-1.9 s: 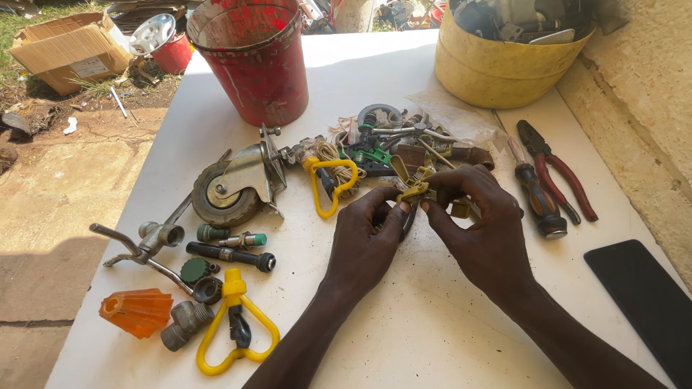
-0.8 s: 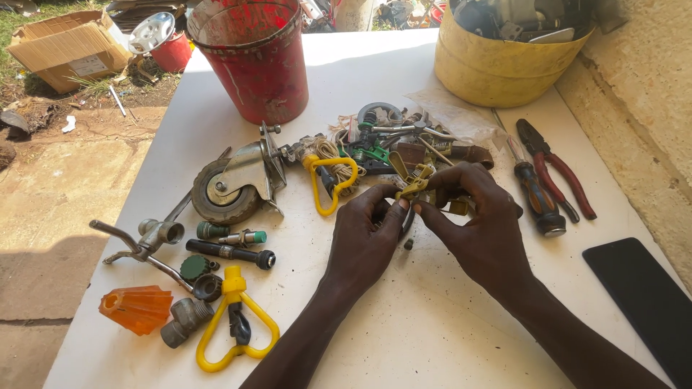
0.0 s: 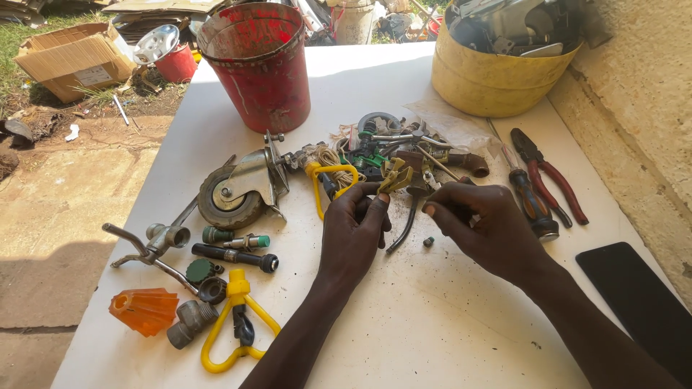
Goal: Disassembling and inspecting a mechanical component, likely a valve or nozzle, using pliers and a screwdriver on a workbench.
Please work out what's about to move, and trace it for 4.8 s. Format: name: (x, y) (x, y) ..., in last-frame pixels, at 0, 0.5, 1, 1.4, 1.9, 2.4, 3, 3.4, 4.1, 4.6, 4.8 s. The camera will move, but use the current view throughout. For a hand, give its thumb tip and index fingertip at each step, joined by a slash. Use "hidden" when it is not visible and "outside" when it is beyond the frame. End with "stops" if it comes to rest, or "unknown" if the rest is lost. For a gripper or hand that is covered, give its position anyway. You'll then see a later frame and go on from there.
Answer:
brass impact sprinkler head: (393, 182) (378, 180) (379, 182) (376, 185) (376, 184) (379, 189) (378, 190) (378, 191) (382, 188) stops
small dark green nozzle: (428, 241) (428, 224) (428, 207) (422, 210) (418, 212) (418, 212) (419, 214) (419, 213) (437, 195) (442, 194) (444, 195)
left hand: (383, 195)/(389, 187) (378, 192)/(392, 185) (413, 210)/(402, 179) (416, 215)/(402, 181) (414, 213)/(400, 181) (416, 215)/(404, 186) (417, 213)/(403, 188) (419, 213)/(403, 189) (365, 193)/(403, 190) (411, 196)/(407, 203) (412, 198)/(407, 199)
right hand: (429, 205)/(424, 210) (424, 237)/(413, 235) (440, 208)/(427, 202) (433, 209)/(419, 202) (424, 216)/(416, 201) (423, 223)/(417, 205) (420, 223)/(415, 207) (420, 223)/(415, 207) (445, 198)/(437, 187) stops

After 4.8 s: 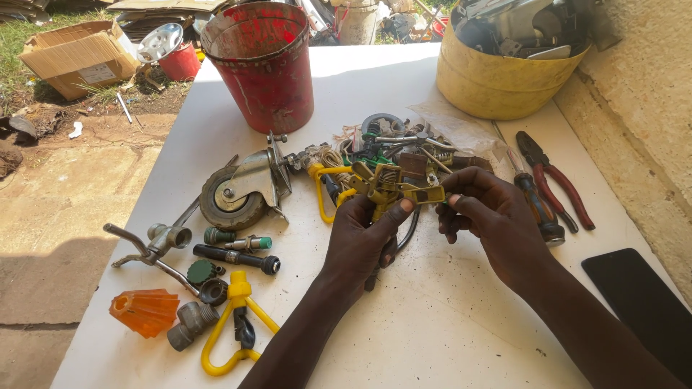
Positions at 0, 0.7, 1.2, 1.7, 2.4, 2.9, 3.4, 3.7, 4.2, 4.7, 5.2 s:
brass impact sprinkler head: (389, 194) (385, 201) (376, 194) (355, 228) (405, 202) (396, 198) (354, 178) (342, 174) (341, 174) (338, 174) (334, 175)
small dark green nozzle: (448, 198) hidden hidden (228, 282) (228, 282) hidden hidden hidden hidden hidden hidden
left hand: (416, 201)/(411, 202) (366, 198)/(397, 209) (368, 180)/(395, 194) (364, 188)/(392, 196) (395, 199)/(416, 220) (383, 194)/(413, 202) (344, 180)/(375, 169) (343, 179)/(358, 169) (351, 180)/(357, 172) (342, 178)/(352, 173) (330, 179)/(356, 161)
right hand: (452, 199)/(438, 186) (429, 211)/(428, 196) (212, 276)/(211, 271) (315, 203)/(298, 198) (444, 189)/(434, 178) (444, 186)/(428, 174) (389, 240)/(395, 256) (380, 250)/(380, 256) (387, 254)/(383, 258) (376, 254)/(386, 242) (400, 240)/(404, 249)

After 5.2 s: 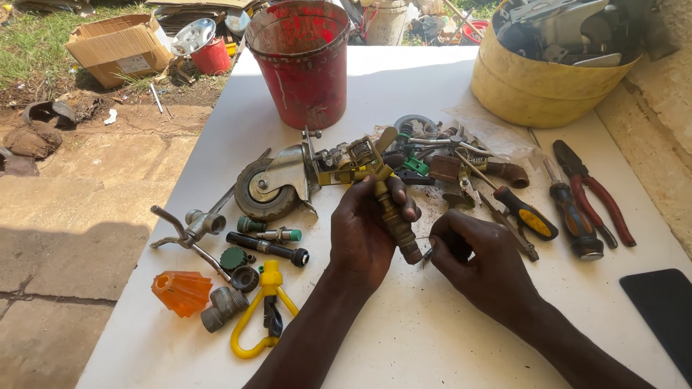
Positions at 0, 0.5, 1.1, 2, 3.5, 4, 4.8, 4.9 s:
brass impact sprinkler head: (375, 174) (340, 167) (343, 168) (458, 186) (175, 336) (185, 325) stops
green and black plastic sprinkler head: (413, 164) (413, 164) (413, 164) (413, 164) (413, 164) (413, 164) (413, 144) (418, 136)
left hand: (371, 177)/(398, 161) (336, 163)/(344, 153) (335, 163)/(357, 143) (443, 220)/(459, 172) (466, 260)/(465, 259) (438, 220)/(433, 231) (386, 190)/(392, 179) (390, 190)/(394, 178)
right hand: (437, 244)/(442, 252) (443, 247)/(448, 260) (452, 225)/(445, 229) (448, 239)/(443, 198) (190, 344)/(215, 326) (436, 178)/(438, 174) (451, 160)/(441, 166) (458, 162)/(446, 164)

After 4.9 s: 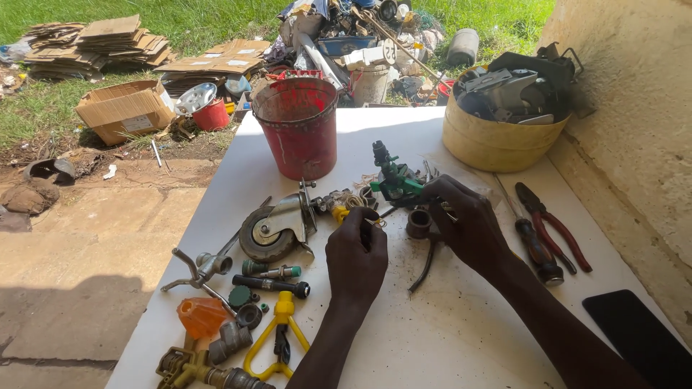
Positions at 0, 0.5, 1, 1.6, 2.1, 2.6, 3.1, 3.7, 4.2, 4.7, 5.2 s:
green and black plastic sprinkler head: (398, 182) (408, 223) (416, 241) (413, 242) (411, 243) (403, 255) (406, 258) (405, 258) (407, 265) (417, 238) (416, 222)
left hand: (375, 227)/(378, 216) (405, 225)/(404, 203) (424, 240)/(424, 230) (422, 241)/(424, 236) (422, 241)/(426, 234) (435, 251)/(429, 238) (434, 252)/(428, 249) (429, 246)/(427, 243) (397, 223)/(422, 227) (385, 212)/(410, 208) (402, 230)/(395, 201)
right hand: (429, 201)/(419, 203) (428, 275)/(418, 262) (458, 235)/(453, 222) (455, 241)/(445, 224) (453, 243)/(443, 224) (443, 253)/(433, 236) (443, 255)/(432, 239) (446, 250)/(436, 229) (446, 244)/(433, 235) (450, 238)/(446, 220) (459, 225)/(446, 213)

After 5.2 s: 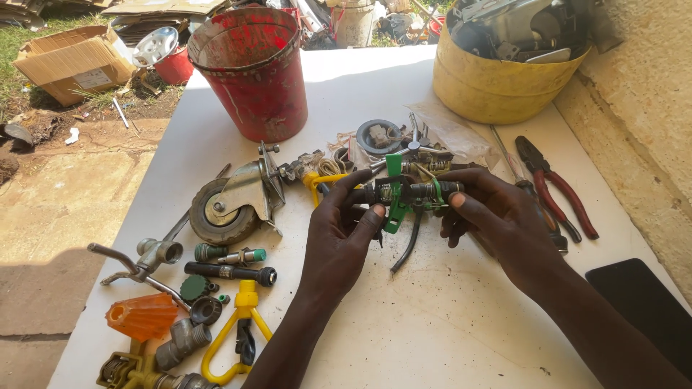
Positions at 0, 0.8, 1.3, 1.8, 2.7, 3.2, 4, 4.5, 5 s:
green and black plastic sprinkler head: (400, 194) (407, 193) (417, 201) (428, 191) (435, 190) (430, 197) (414, 215) (392, 200) (388, 199)
left hand: (382, 209)/(374, 173) (383, 206)/(382, 179) (394, 213)/(394, 185) (408, 223)/(410, 198) (414, 231)/(413, 189) (426, 247)/(412, 205) (432, 264)/(435, 207) (413, 233)/(406, 181) (418, 230)/(403, 178)
right hand: (451, 201)/(435, 184) (432, 217)/(426, 190) (429, 229)/(433, 198) (446, 205)/(435, 194) (459, 205)/(450, 191) (458, 211)/(433, 195) (447, 219)/(413, 195) (440, 206)/(419, 181) (428, 220)/(408, 188)

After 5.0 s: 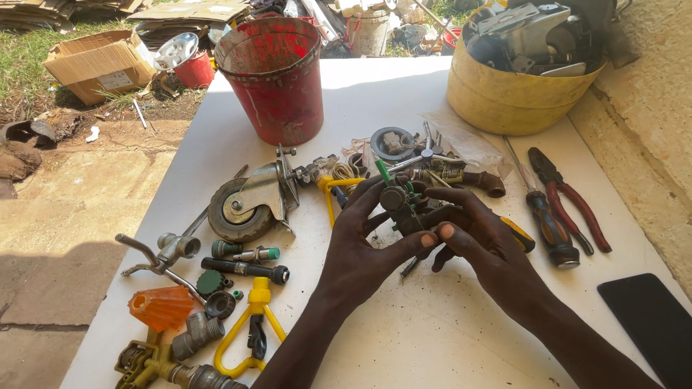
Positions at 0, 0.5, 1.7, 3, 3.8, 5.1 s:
green and black plastic sprinkler head: (403, 203) (400, 204) (414, 224) (420, 227) (415, 224) (417, 218)
left hand: (433, 234)/(419, 184) (434, 234)/(423, 188) (443, 252)/(411, 228) (445, 254)/(416, 230) (451, 254)/(412, 226) (421, 232)/(403, 193)
right hand: (442, 226)/(423, 194) (437, 234)/(416, 203) (432, 247)/(447, 227) (428, 243)/(453, 224) (426, 247)/(447, 215) (432, 245)/(440, 227)

